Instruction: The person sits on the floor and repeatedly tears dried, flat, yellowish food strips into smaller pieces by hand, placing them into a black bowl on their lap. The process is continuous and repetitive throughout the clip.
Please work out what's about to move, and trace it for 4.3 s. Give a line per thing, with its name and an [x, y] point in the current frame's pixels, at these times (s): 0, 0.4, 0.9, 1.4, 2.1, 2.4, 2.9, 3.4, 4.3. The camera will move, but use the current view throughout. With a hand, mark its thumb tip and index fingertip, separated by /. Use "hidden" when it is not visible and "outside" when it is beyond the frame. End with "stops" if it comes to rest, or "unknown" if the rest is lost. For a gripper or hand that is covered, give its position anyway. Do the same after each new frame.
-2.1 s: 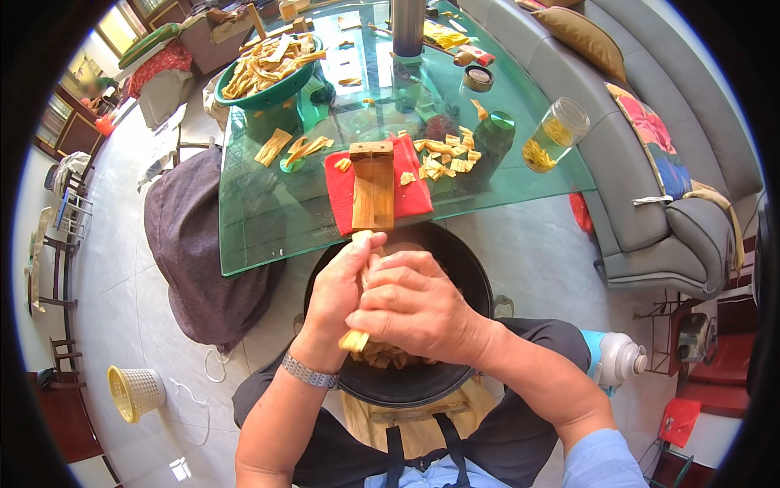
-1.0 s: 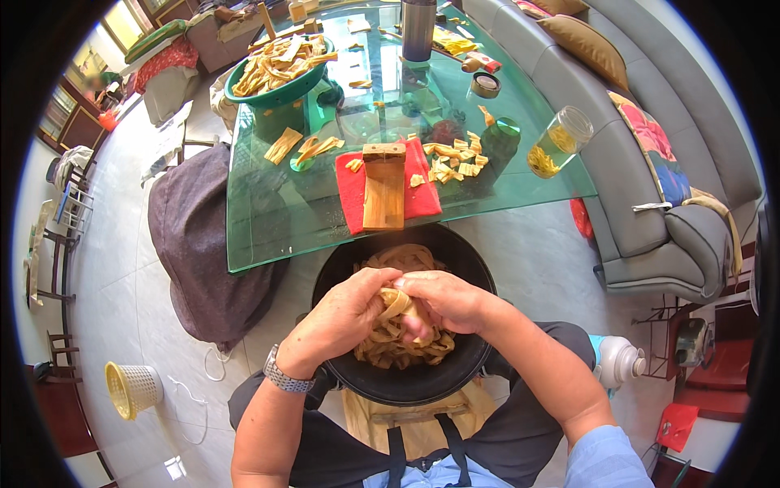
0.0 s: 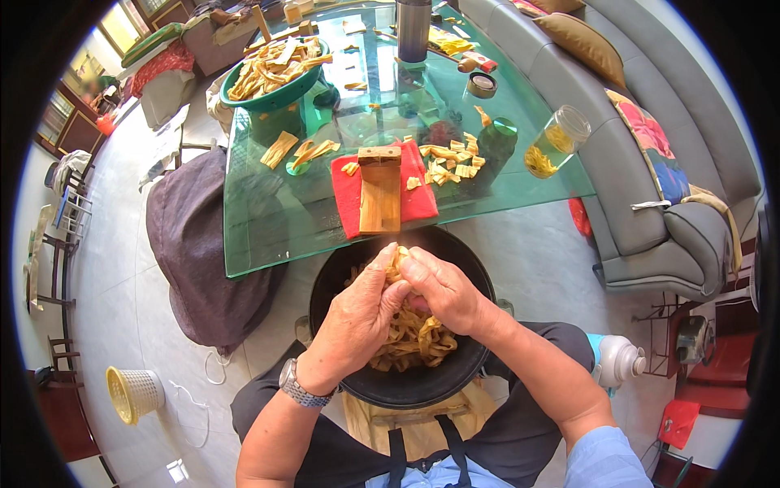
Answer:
long yellowish dried food strip: [397, 262] [377, 267] [374, 276] [404, 286] [442, 297] [437, 283] [433, 248] [378, 280] [498, 287]
left hand: [401, 287]/[395, 247] [357, 255]/[363, 262] [363, 269]/[362, 243] [397, 335]/[382, 339] [360, 222]/[363, 214] [362, 205]/[360, 198] [370, 228]/[372, 239] [362, 194]/[422, 203] [409, 300]/[410, 291]
right hand: [405, 260]/[405, 283] [391, 274]/[398, 284] [401, 289]/[409, 284] [398, 330]/[409, 322] [411, 225]/[407, 209] [409, 212]/[407, 203] [424, 201]/[416, 192] [396, 278]/[385, 259] [492, 203]/[474, 212]

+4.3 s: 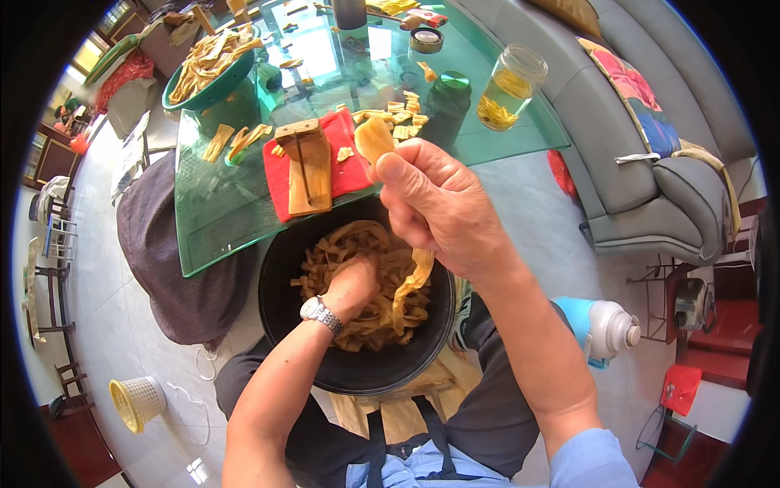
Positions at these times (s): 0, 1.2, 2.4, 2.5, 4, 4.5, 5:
long yellowish dried food strip: [418, 266] [365, 239] [353, 234] [351, 235] [350, 219] [379, 227] [340, 236]
short yellowish dried food strip: hidden [322, 217] [310, 217] [308, 219] [293, 187] [302, 181] [301, 181]
left hand: [372, 277]/[373, 267] [328, 225]/[346, 215] [308, 227]/[336, 226] [302, 226]/[333, 223] [288, 184]/[294, 187] [302, 177]/[300, 180] [301, 176]/[301, 178]
right hand: [396, 164]/[383, 177] [351, 251]/[358, 251] [330, 249]/[329, 270] [330, 244]/[329, 269] [327, 218]/[325, 262] [369, 187]/[341, 212] [336, 239]/[330, 227]

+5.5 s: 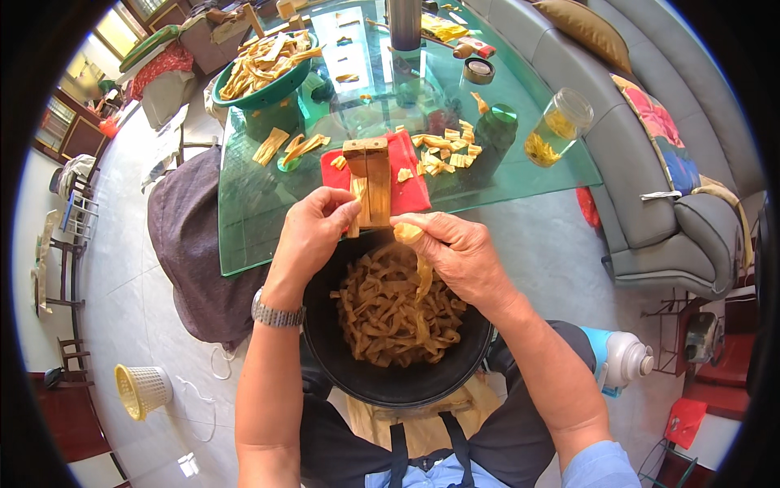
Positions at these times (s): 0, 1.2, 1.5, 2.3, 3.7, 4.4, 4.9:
long yellowish dried food strip: [422, 268] [392, 281] [406, 286] [383, 290] [386, 269] [365, 265] [383, 284]
left hand: [355, 203]/[352, 204] [415, 248]/[430, 249] [405, 305]/[406, 309] [380, 294]/[376, 295] [380, 274]/[385, 270] [327, 252]/[336, 259] [380, 295]/[374, 279]
right hand: [405, 233]/[393, 222] [397, 279]/[380, 263] [393, 258]/[393, 250] [386, 275]/[391, 277] [396, 252]/[394, 269] [398, 279]/[402, 278] [387, 290]/[393, 283]

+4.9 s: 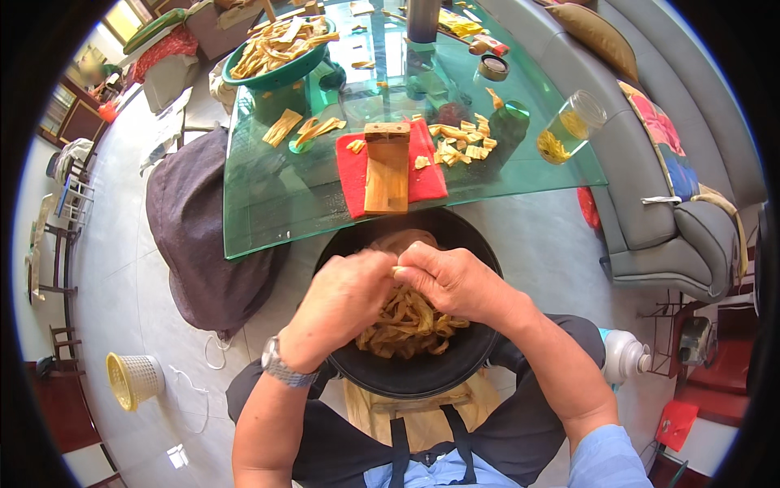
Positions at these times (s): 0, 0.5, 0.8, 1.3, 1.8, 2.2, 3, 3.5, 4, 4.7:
long yellowish dried food strip: [397, 271] [395, 327] [399, 240] [438, 255] [437, 233] [588, 267] [323, 294] [532, 190] [425, 276] [413, 253]
left hand: [394, 281]/[388, 266] [397, 341]/[372, 349] [384, 241]/[380, 251] [366, 173]/[368, 168] [444, 282]/[439, 246] [434, 320]/[423, 323] [287, 199]/[335, 190] [452, 307]/[456, 307] [427, 266]/[424, 279] [365, 238]/[388, 270]
right hand: [402, 276]/[407, 269] [416, 334]/[420, 323] [420, 250]/[413, 231] [413, 182]/[411, 172] [435, 177]/[415, 168] unknown

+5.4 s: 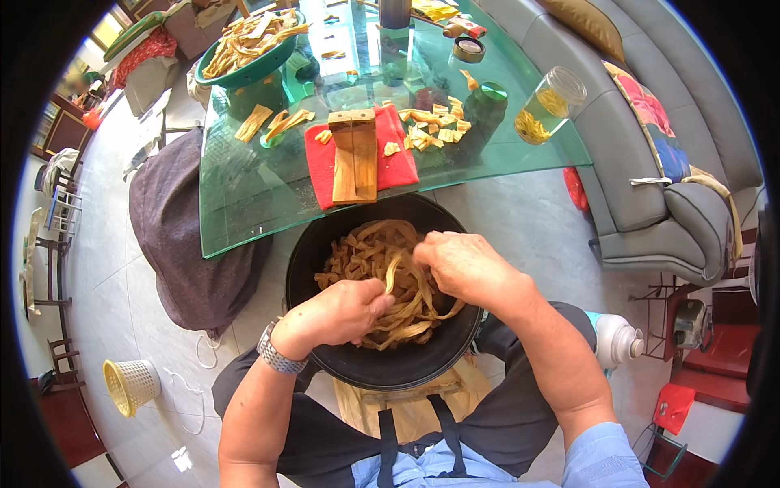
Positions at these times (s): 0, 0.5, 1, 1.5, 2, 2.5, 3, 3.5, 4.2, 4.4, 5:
long yellowish dried food strip: [395, 268] [361, 317] [334, 250] [359, 317] [356, 239] [382, 259] [373, 255] [373, 242] [373, 245] [367, 248] [370, 295]
left hand: [394, 301]/[379, 311] [343, 208]/[364, 214] [327, 209]/[357, 209] [356, 226]/[373, 228] [404, 260]/[418, 254] [371, 266]/[376, 259] [363, 255]/[368, 233] [366, 243]/[375, 206] [335, 222]/[347, 243] [320, 230]/[328, 236] [394, 345]/[396, 339]
right hand: [438, 267]/[424, 264] [376, 297]/[340, 282] [364, 301]/[348, 288] [368, 305]/[350, 298] [354, 263]/[352, 247] [385, 228]/[390, 254] [356, 268]/[376, 266] [379, 221]/[378, 244] [386, 206]/[384, 248] [382, 247]/[393, 259] [387, 338]/[392, 338]

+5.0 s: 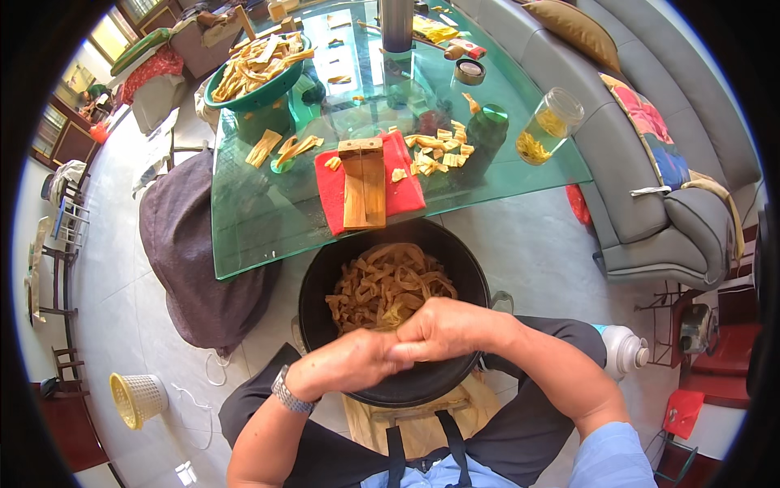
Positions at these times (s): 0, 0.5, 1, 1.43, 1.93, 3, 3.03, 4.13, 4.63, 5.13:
long yellowish dried food strip: [381, 316] [384, 355] [374, 193] [365, 221] [341, 333] [381, 293] [381, 291] [386, 289] [364, 272] hidden
left hand: [404, 364]/[406, 358] [371, 362]/[347, 367] [343, 195]/[344, 193] [346, 213]/[351, 240] [385, 227]/[401, 230] [371, 286]/[387, 259] [370, 284]/[384, 260] [376, 265]/[380, 250] [328, 254]/[325, 243] [389, 323]/[382, 317]
right hand: [397, 357]/[403, 357] [402, 368]/[438, 360] [401, 198]/[405, 196] [386, 235]/[389, 227] [367, 319]/[351, 308] [384, 274]/[384, 298] [382, 272]/[385, 297] [383, 248]/[367, 270] [384, 274]/[395, 272] [378, 314]/[395, 309]

